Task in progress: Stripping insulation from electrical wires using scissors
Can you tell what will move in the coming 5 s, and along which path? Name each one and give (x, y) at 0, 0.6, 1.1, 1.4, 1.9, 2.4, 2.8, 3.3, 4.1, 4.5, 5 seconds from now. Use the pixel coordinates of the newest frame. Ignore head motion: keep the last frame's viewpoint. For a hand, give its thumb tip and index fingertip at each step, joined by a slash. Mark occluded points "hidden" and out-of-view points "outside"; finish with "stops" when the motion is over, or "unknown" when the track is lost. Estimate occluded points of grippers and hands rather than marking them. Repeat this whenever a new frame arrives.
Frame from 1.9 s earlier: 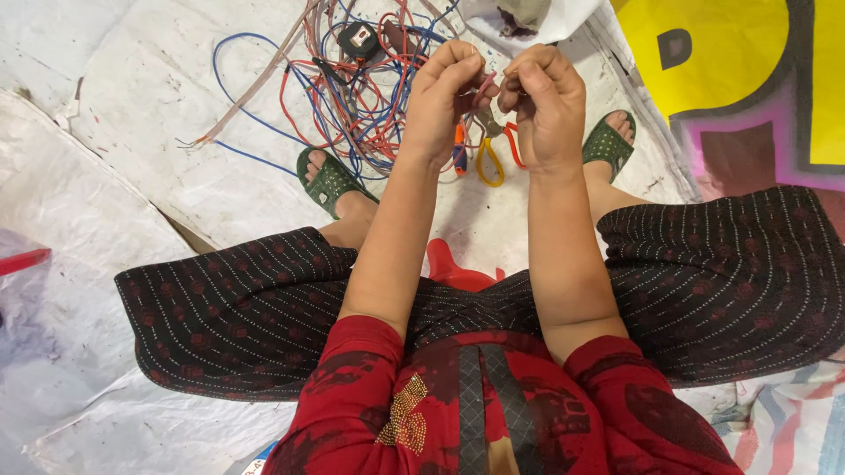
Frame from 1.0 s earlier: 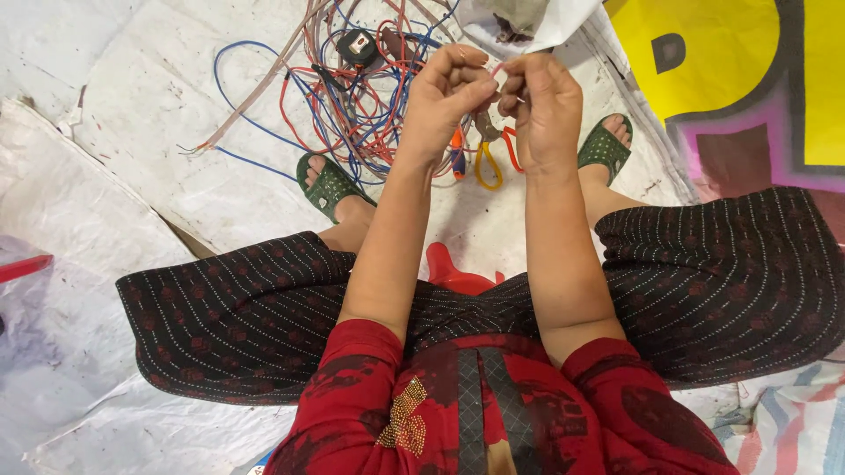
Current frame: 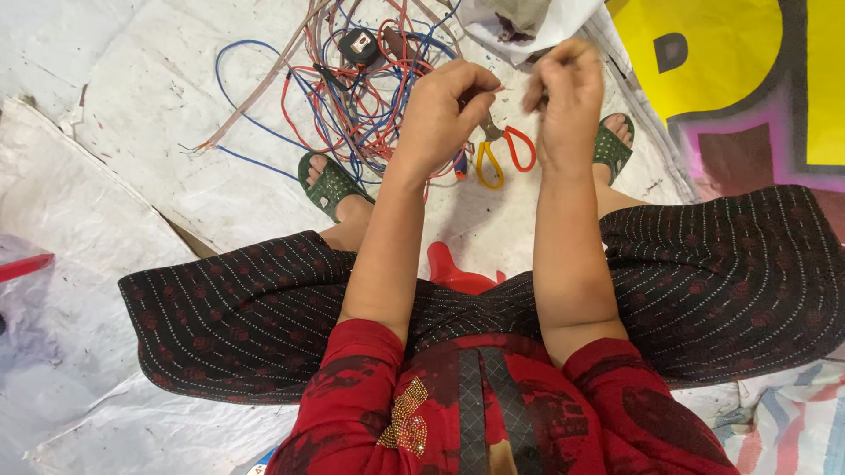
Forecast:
short pinkish-red wire: (499, 90) (491, 79) (497, 75) (492, 71) (501, 66) (483, 55) (500, 76) (490, 83) (497, 92) (499, 102) (510, 106)
left hand: (486, 102)/(493, 90) (477, 87)/(479, 80) (491, 81)/(491, 79) (483, 75)/(481, 70) (499, 85)/(499, 85) (484, 72)/(488, 56) (486, 88)/(497, 74) (482, 94)/(484, 93) (484, 102)/(491, 95) (487, 109)/(492, 105) (496, 113)/(511, 107)
right hand: (545, 67)/(553, 52) (502, 83)/(500, 77) (511, 85)/(508, 80) (503, 86)/(504, 79) (514, 75)/(518, 75) (503, 90)/(503, 85) (499, 83)/(498, 68) (499, 84)/(495, 80) (516, 87)/(504, 84) (510, 99)/(510, 97) (530, 89)/(519, 87)

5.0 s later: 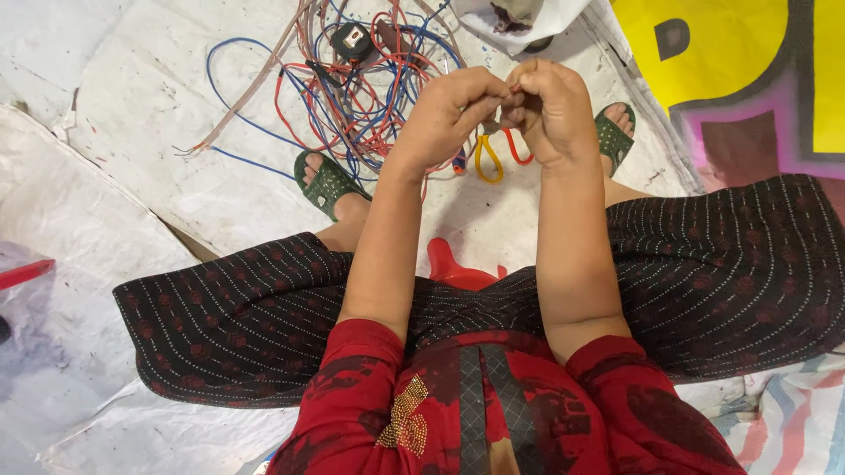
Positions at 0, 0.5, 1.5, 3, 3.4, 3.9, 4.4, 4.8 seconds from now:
short pinkish-red wire: (507, 98) (507, 87) (511, 83) (508, 87) (501, 87) (492, 59) (500, 67) (500, 61)
left hand: (493, 105)/(508, 99) (498, 97)/(494, 106) (504, 99)/(505, 101) (498, 102)/(503, 102) (494, 95)/(497, 95) (482, 80)/(481, 79) (487, 86)/(490, 87) (486, 83)/(491, 84)
right hand: (528, 80)/(517, 79) (518, 80)/(515, 82) (519, 74)/(516, 72) (525, 81)/(512, 78) (502, 87)/(510, 83) (519, 71)/(520, 55) (508, 74)/(504, 73) (524, 56)/(511, 38)

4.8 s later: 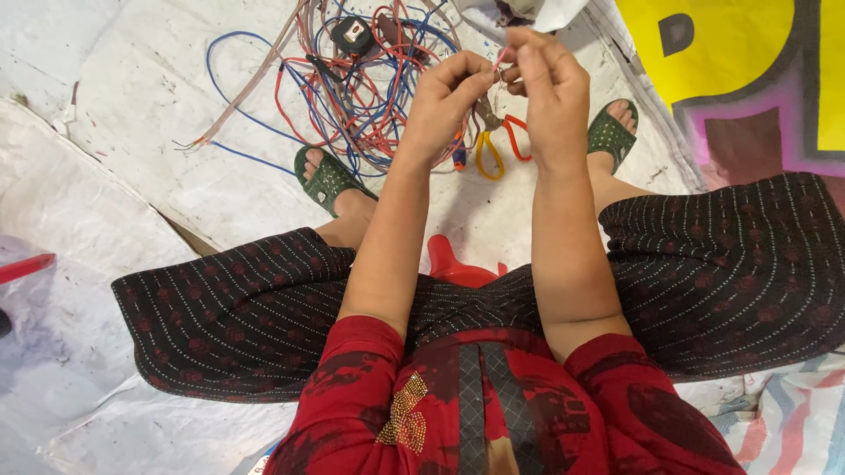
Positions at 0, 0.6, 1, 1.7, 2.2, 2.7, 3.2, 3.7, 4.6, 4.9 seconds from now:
scissors with yellow and red handles: (492, 123) (492, 123) (492, 123) (492, 123) (492, 123) (492, 123) (495, 123) (510, 107) (427, 86) (433, 83)
short pinkish-red wire: (500, 58) (492, 69) (487, 74) (495, 83) (502, 71) (480, 63) (475, 66) (430, 34) (418, 45) (418, 44)
left hand: (487, 80)/(491, 81) (488, 78)/(483, 74) (479, 69)/(470, 88) (485, 70)/(484, 93) (493, 89)/(500, 83) (468, 75)/(464, 82) (465, 80)/(458, 83) (422, 44)/(416, 53) (418, 50)/(405, 60) (411, 51)/(401, 59)
right hand: (525, 53)/(512, 34) (505, 72)/(503, 65) (492, 81)/(494, 80) (509, 79)/(502, 90) (517, 74)/(507, 86) (536, 74)/(526, 88) (513, 142)/(512, 114) (514, 143)/(536, 121) (478, 142)/(470, 66) (476, 141)/(480, 61)

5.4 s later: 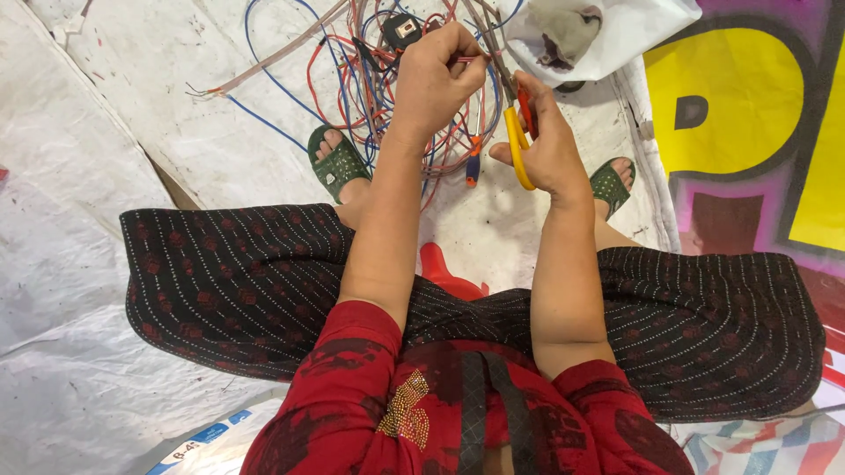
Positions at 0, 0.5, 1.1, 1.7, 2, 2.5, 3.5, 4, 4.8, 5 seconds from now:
scissors with yellow and red handles: (510, 92) (517, 94) (515, 95) (518, 96) (518, 96) (586, 70) (630, 67) (591, 67) (549, 80) (546, 81)
short pinkish-red wire: (481, 57) (484, 59) (480, 65) (487, 72) (486, 68) (510, 100) (551, 80) (528, 65) (498, 47) (495, 43)
left hand: (479, 63)/(468, 64) (482, 63)/(471, 65) (476, 74)/(483, 68) (475, 82)/(483, 78) (479, 81)/(480, 80) (494, 98)/(496, 98) (551, 109)/(540, 80) (539, 105)/(551, 74) (493, 54)/(501, 46) (492, 52)/(495, 51)
right hand: (488, 165)/(518, 77) (501, 155)/(525, 76) (487, 158)/(520, 75) (492, 155)/(523, 76) (489, 150)/(521, 82) (520, 121)/(556, 57) (567, 93)/(617, 60) (534, 106)/(575, 64) (499, 150)/(544, 57) (491, 150)/(539, 57)

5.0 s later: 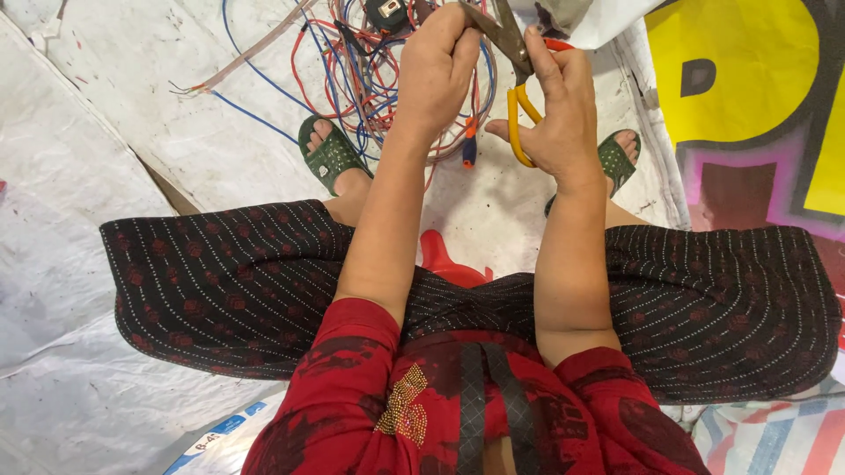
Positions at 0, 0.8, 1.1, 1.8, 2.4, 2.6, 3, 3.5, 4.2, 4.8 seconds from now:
scissors with yellow and red handles: (522, 65) (526, 76) (522, 76) (514, 89) (524, 82) (579, 59) (569, 57) (611, 52) (617, 47) (624, 52)
short pinkish-red wire: (477, 22) (505, 46) (488, 24) (478, 40) (490, 47) (506, 59) (524, 96) (541, 100) (540, 72) (546, 93)
left hand: (473, 33)/(477, 31) (490, 61)/(499, 66) (470, 46)/(488, 36) (463, 53)/(476, 53) (475, 46)/(493, 50) (492, 64)/(507, 63) (517, 96)/(517, 109) (537, 124)/(541, 51) (517, 76)/(525, 78) (522, 92)/(528, 95)
right hand: (482, 136)/(525, 34) (504, 133)/(522, 48) (486, 151)/(523, 41) (483, 153)/(508, 60) (502, 143)/(521, 61) (530, 97)/(566, 33) (514, 98)/(553, 33) (552, 70)/(611, 26) (567, 71)/(611, 21) (570, 82)/(617, 19)

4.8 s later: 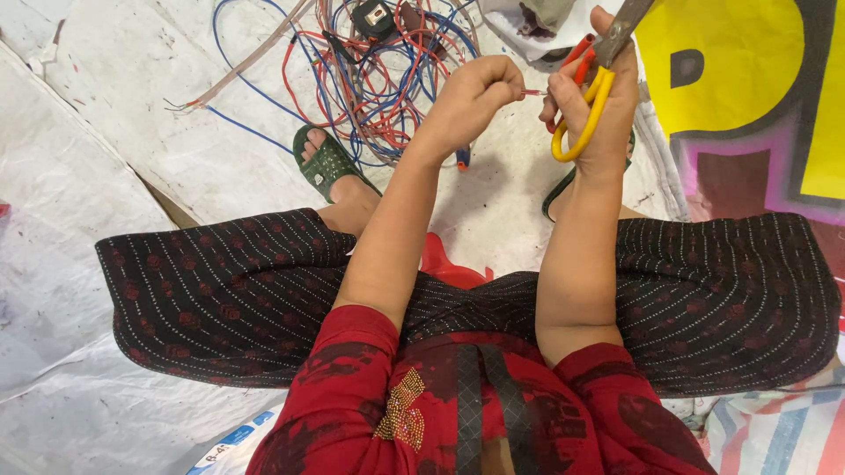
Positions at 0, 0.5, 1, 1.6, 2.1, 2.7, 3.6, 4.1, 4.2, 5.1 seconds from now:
scissors with yellow and red handles: (609, 47) (612, 44) (626, 51) (565, 54) (503, 81) (500, 78) (502, 76) (510, 69) (511, 69) (524, 64)
short pinkish-red wire: (533, 92) (532, 64) (534, 87) (476, 30) (449, 25) (464, 37) (459, 30) (472, 35) stops
left hand: (510, 93)/(517, 95) (514, 75)/(513, 79) (520, 84)/(522, 107) (472, 44)/(477, 36) (445, 38)/(448, 29) (457, 45)/(452, 42) (453, 40)/(457, 30) (465, 50)/(473, 36) (465, 48)/(474, 34) (461, 48)/(467, 39)
right hand: (557, 80)/(599, 16) (556, 75)/(609, 15) (568, 74)/(621, 16) (527, 109)/(578, 28) (486, 142)/(508, 65) (478, 127)/(508, 57) (480, 125)/(510, 58) (502, 115)/(517, 45) (499, 115)/(517, 43) (493, 127)/(537, 35)

